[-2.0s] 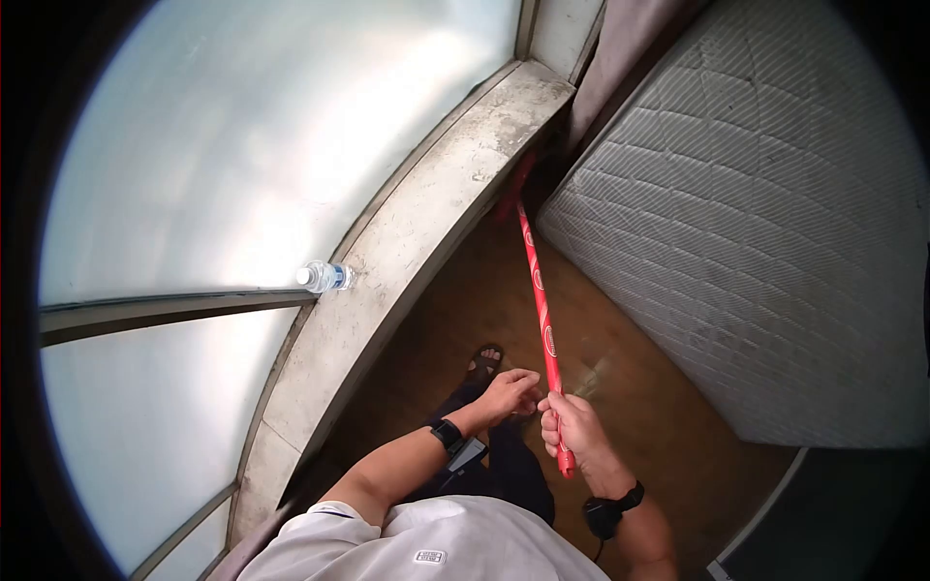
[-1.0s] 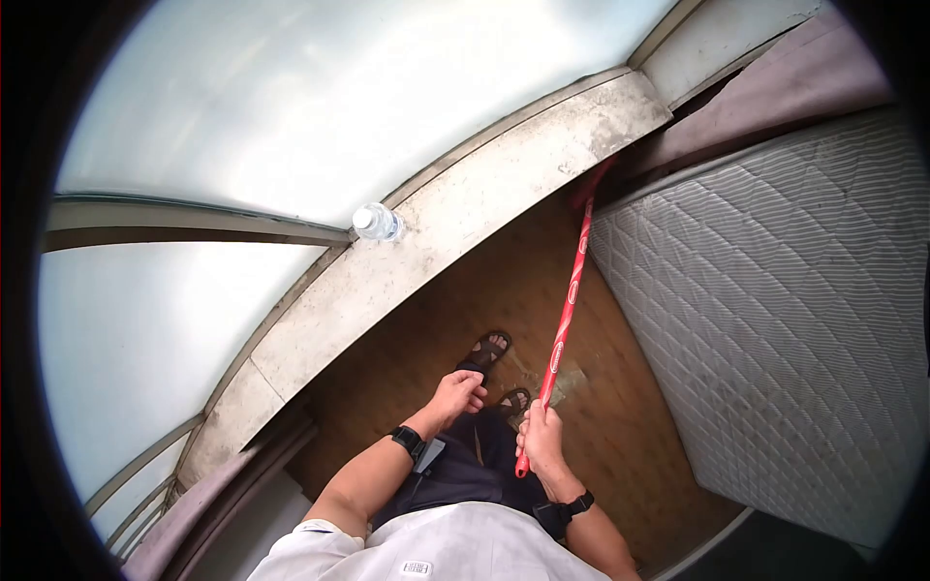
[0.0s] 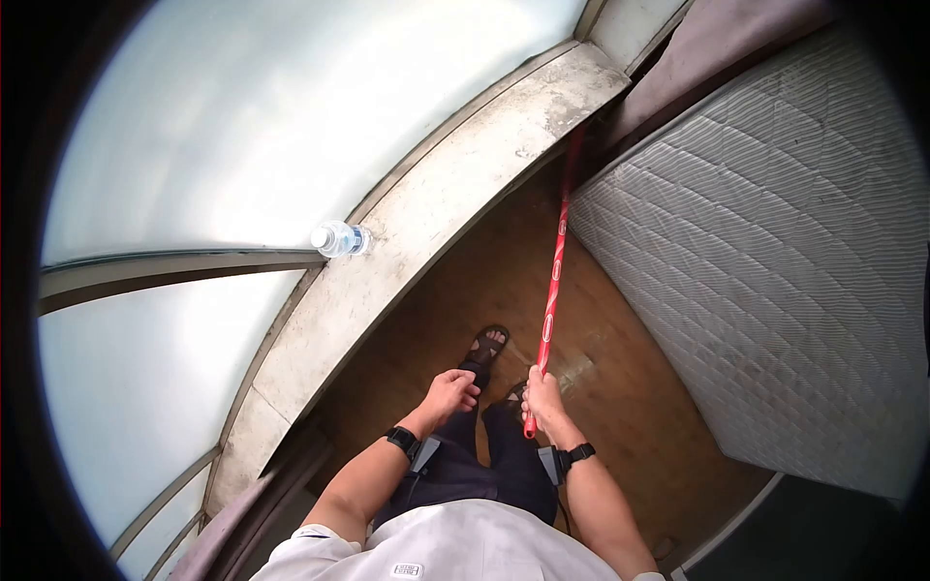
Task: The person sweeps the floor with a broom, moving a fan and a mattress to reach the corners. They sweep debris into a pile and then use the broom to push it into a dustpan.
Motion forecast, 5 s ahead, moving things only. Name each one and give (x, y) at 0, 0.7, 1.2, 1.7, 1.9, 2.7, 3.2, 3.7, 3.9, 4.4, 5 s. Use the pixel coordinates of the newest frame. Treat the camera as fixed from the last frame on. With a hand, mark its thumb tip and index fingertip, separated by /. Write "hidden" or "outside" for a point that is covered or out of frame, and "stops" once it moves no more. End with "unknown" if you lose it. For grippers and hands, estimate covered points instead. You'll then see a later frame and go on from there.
red-handled broom with pink head: (557, 269) (557, 270) (565, 276) (577, 292) (576, 277) (578, 314) (572, 311) (580, 320) (592, 315) (588, 358) (612, 379)
left hand: (470, 374)/(475, 379) (471, 382)/(474, 386) (473, 388)/(475, 390) (474, 386)/(476, 390) (472, 388)/(474, 392) (472, 382)/(475, 385) (474, 385)/(475, 387) (481, 391)/(480, 393) (478, 391)/(477, 393) (495, 393)/(494, 394) (486, 381)/(484, 382)
right hand: (537, 368)/(531, 386) (540, 367)/(529, 386) (552, 364)/(538, 385) (578, 394)/(561, 412) (575, 350)/(556, 367) (602, 429)/(597, 450) (589, 420)/(584, 438) (625, 433)/(622, 455) (629, 409)/(629, 431) (618, 489)/(615, 501) (653, 483)/(654, 494)

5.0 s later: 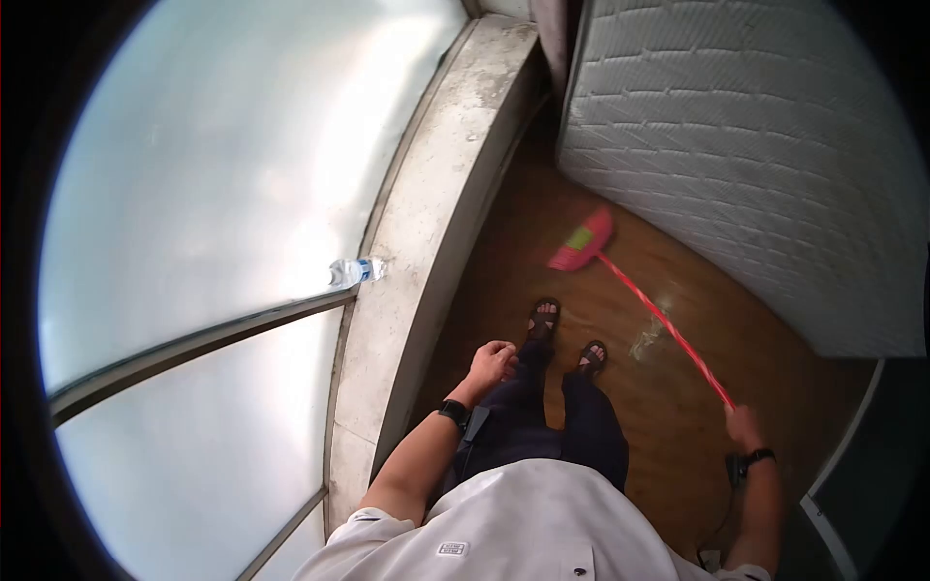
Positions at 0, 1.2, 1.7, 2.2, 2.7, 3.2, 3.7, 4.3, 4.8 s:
red-handled broom with pink head: (652, 308) (665, 310) (751, 412) (739, 440) (650, 348) (696, 398) (698, 429) (662, 439) (756, 506)
left hand: (512, 347)/(514, 349) (564, 366)/(559, 368) (651, 386)/(644, 389) (657, 396)/(649, 394) (628, 410)/(617, 404) (634, 413)/(626, 408) (641, 433)/(633, 436) (650, 438)/(644, 435) (740, 526)/(736, 516)
right hand: (727, 406)/(734, 418) (695, 398)/(694, 409) (727, 493)/(716, 502) (710, 537)/(702, 542) (669, 416)/(668, 421) (726, 485)/(722, 491) (718, 541)/(715, 546) (683, 501)/(679, 505) (747, 573)/(744, 576)

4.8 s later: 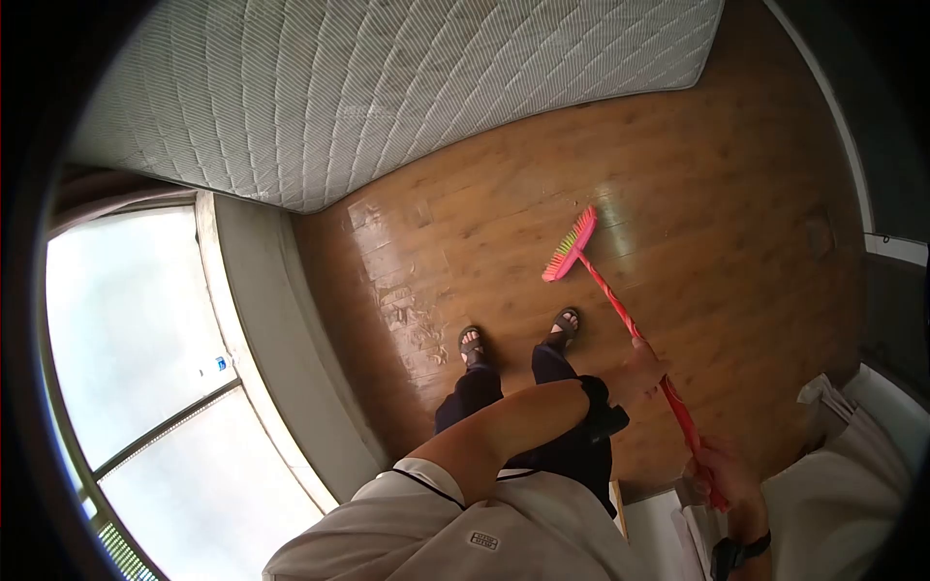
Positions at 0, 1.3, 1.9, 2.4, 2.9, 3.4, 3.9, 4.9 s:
red-handled broom with pink head: (625, 317) (569, 161) (514, 161) (719, 172) (668, 206) (738, 219) (758, 166) (780, 256)
left hand: (663, 362)/(645, 350) (619, 237)/(608, 241) (524, 189)/(524, 201) (719, 223)/(710, 218) (667, 266)/(664, 280) (741, 275)/(739, 287) (762, 231)/(753, 240) (728, 255)/(718, 258)
right hand: (695, 453)/(692, 462) (628, 277)/(613, 272) (571, 195)/(569, 201) (762, 265)/(749, 257) (743, 306)/(728, 300) (804, 299)/(795, 298) (819, 277)/(799, 263) (744, 244)/(741, 241)

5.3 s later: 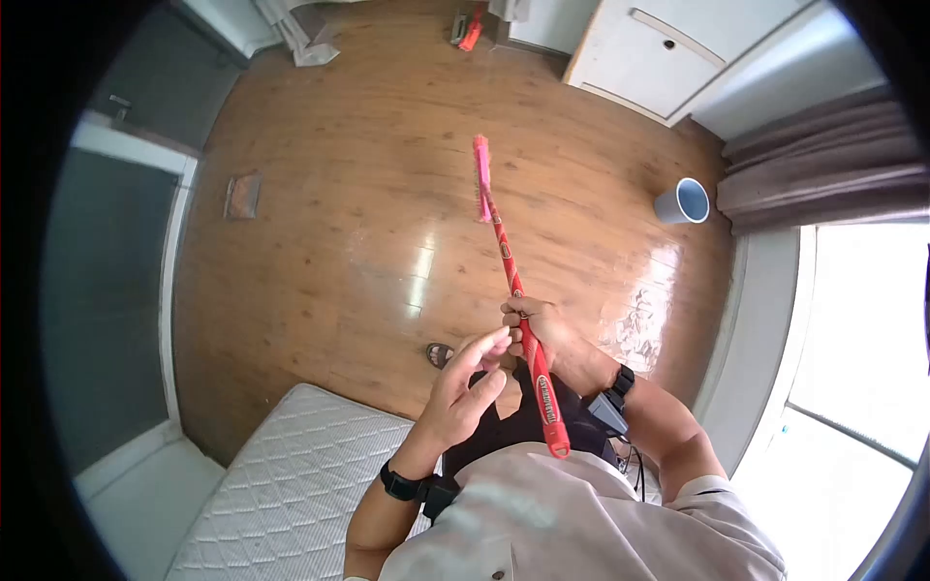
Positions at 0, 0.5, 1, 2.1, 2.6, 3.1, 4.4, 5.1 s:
red-handled broom with pink head: (509, 261) (659, 325) (596, 296) (508, 336) (414, 285) (597, 421) (392, 346) (279, 249)
left hand: (499, 373)/(501, 332) (620, 377)/(630, 361) (565, 324)/(551, 362) (441, 348)/(436, 366) (282, 371)/(279, 399) (563, 436)/(549, 450) (312, 356)/(311, 369) (207, 327)/(196, 339)
right hand: (509, 303)/(507, 310) (616, 322)/(616, 326) (532, 307)/(528, 310) (474, 348)/(481, 350) (362, 287)/(359, 291) (561, 396)/(559, 398) (400, 349)/(400, 354) (307, 259)/(309, 263)

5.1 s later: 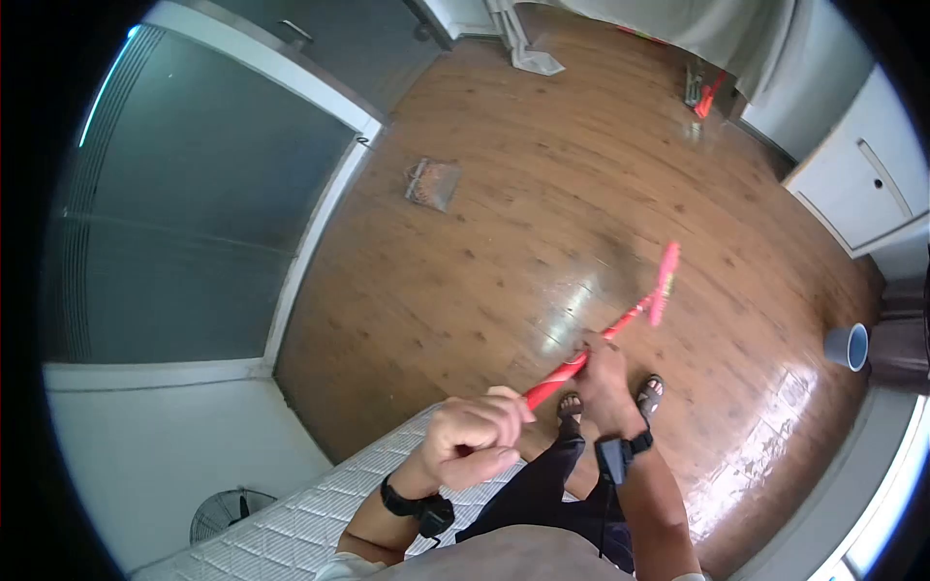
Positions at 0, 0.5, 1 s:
red-handled broom with pink head: (603, 337) (758, 356) (672, 281)
left hand: (520, 450)/(482, 455) (737, 378)/(727, 384) (672, 345)/(650, 376)
right hand: (587, 333)/(587, 340) (729, 356)/(730, 360) (598, 319)/(598, 325)

